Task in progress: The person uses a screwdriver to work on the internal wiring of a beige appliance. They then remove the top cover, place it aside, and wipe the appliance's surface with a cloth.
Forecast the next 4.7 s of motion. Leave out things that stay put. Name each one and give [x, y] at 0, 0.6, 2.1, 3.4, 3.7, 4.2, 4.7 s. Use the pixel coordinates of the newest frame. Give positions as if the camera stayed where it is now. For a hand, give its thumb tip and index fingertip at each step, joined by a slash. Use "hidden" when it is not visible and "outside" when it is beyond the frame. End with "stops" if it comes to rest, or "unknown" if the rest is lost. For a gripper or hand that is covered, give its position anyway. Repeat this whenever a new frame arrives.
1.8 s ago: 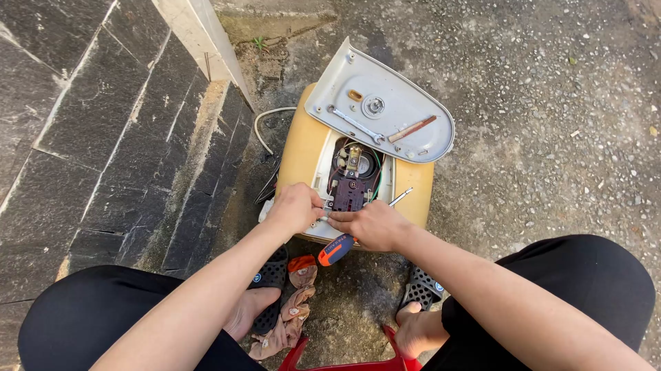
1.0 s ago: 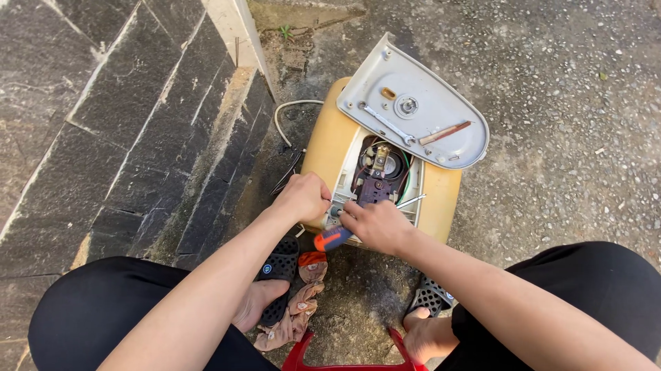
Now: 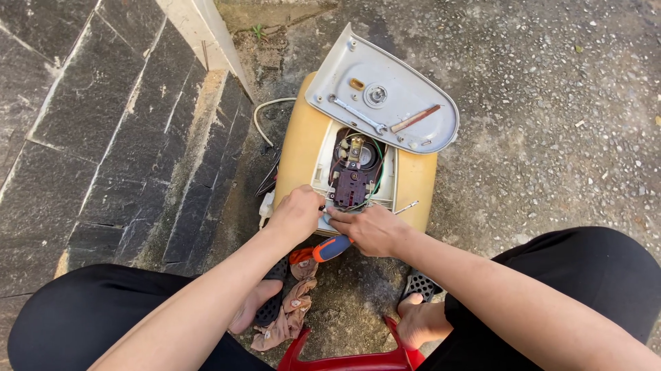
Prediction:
orange and blue screwdriver: [343, 242] [344, 244] [333, 240] [349, 226] [375, 177] [360, 187] [335, 179]
left hand: [318, 212]/[322, 208] [319, 211]/[322, 200] [317, 206]/[322, 206] [322, 215]/[322, 212] [332, 215]/[330, 205] [358, 217]/[374, 141] [335, 195]/[333, 151]
right hand: [357, 232]/[334, 223] [355, 247]/[333, 221] [353, 238]/[321, 214] [357, 235]/[341, 210] [365, 197]/[378, 187] [354, 209]/[339, 189] [350, 210]/[345, 202]

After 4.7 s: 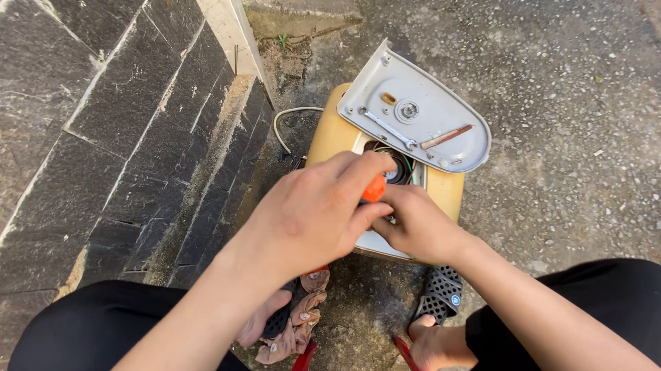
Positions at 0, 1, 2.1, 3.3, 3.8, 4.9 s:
orange and blue screwdriver: [372, 193] [355, 193] [358, 196] [361, 200] hidden hidden
left hand: [377, 209]/[382, 165] [355, 211]/[356, 180] [358, 212]/[360, 185] [344, 214]/[361, 191] [370, 207]/[384, 178] [364, 194]/[364, 179]
right hand: [379, 224]/[375, 215] [362, 230]/[365, 223] [359, 231]/[357, 226] [364, 234]/[353, 224] [365, 239]/[363, 236] [358, 226]/[355, 233]

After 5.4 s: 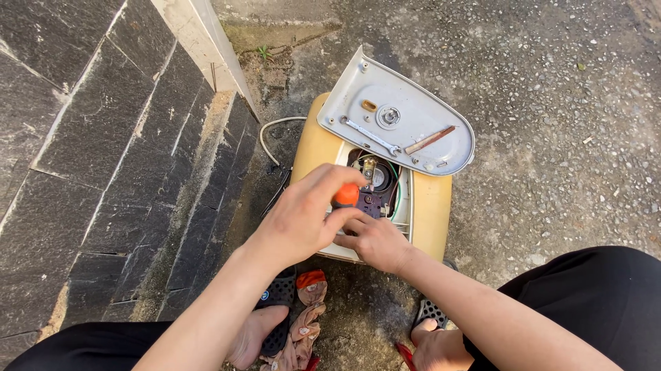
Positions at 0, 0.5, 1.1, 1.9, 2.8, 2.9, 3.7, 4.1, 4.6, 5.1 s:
orange and blue screwdriver: [346, 198] [356, 196] [354, 201] [351, 198] [346, 187] [347, 191] [334, 187] [342, 186] [352, 179] [353, 184]
left hand: [359, 211]/[365, 179] [361, 199]/[377, 177] [372, 206]/[374, 185] [370, 205]/[371, 178] [361, 193]/[365, 175] [367, 197]/[364, 177] [353, 190]/[357, 165] [348, 191]/[361, 161] [361, 182]/[372, 156] [370, 193]/[371, 165]
right hand: [346, 236]/[337, 242] [346, 237]/[339, 242] [348, 237]/[340, 242] [342, 238]/[339, 244] [343, 236]/[340, 244] [342, 236]/[340, 244] [345, 239]/[344, 243] [342, 237]/[336, 238] [332, 238]/[336, 236] [334, 237]/[341, 239]

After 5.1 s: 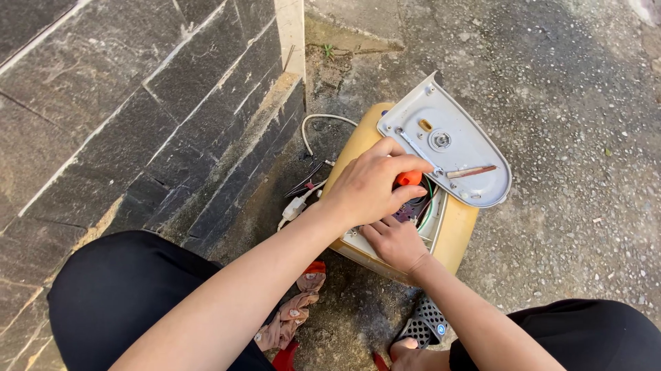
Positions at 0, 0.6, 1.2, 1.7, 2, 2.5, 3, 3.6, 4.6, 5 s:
orange and blue screwdriver: [406, 182] [402, 182] [394, 188] [391, 194] [391, 195] [386, 195] [392, 194] [383, 191] [382, 195] [379, 194]
left hand: [420, 194]/[427, 171] [407, 193]/[420, 167] [398, 201]/[412, 171] [397, 204]/[409, 177] [397, 205]/[409, 176] [396, 198]/[422, 175] [396, 183]/[411, 170] [389, 177]/[406, 167] [391, 186]/[412, 165] [393, 182]/[414, 165]
right hand: [363, 231]/[369, 234] [367, 232]/[370, 235] [381, 221]/[382, 221] [378, 220]/[385, 220] [377, 220]/[385, 220] [378, 222]/[376, 203] [365, 209]/[383, 180] [371, 207]/[370, 172] [378, 208]/[372, 176] [371, 214]/[370, 190]

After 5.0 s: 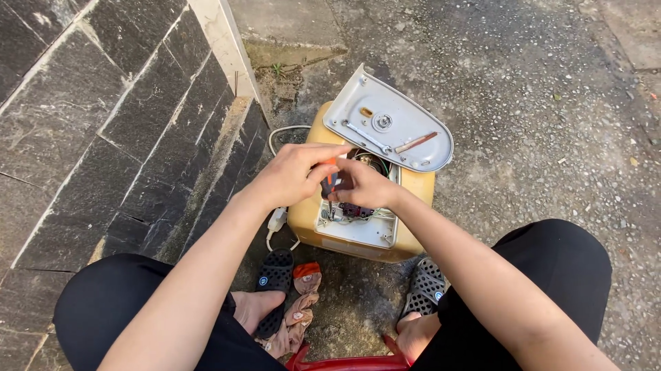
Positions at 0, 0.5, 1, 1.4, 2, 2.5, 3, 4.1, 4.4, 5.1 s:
left hand: [332, 167]/[347, 148] [337, 170]/[356, 148] [343, 176]/[354, 155] [338, 172]/[342, 150] [327, 174]/[338, 162] [324, 177]/[341, 160] [322, 178]/[335, 158] [329, 178]/[337, 150] [330, 175]/[339, 150] [357, 177]/[364, 156]

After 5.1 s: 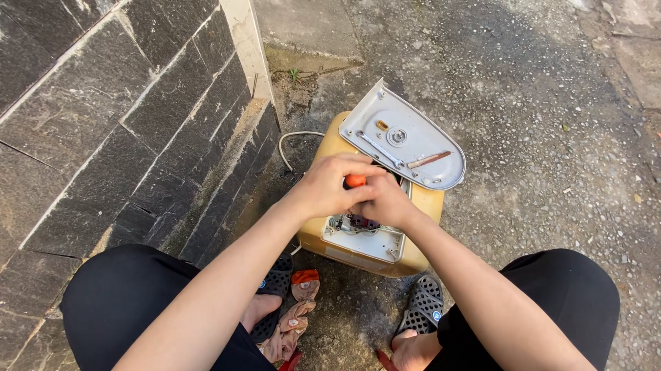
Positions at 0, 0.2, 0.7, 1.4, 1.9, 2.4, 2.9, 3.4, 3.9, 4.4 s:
left hand: [375, 190]/[382, 169] [370, 187]/[376, 164] [368, 180]/[374, 164] [355, 190]/[368, 169] [349, 192]/[362, 169] [361, 186]/[368, 163] [367, 186]/[366, 166] [365, 179]/[362, 168] [361, 179]/[361, 164] [359, 180]/[371, 159]

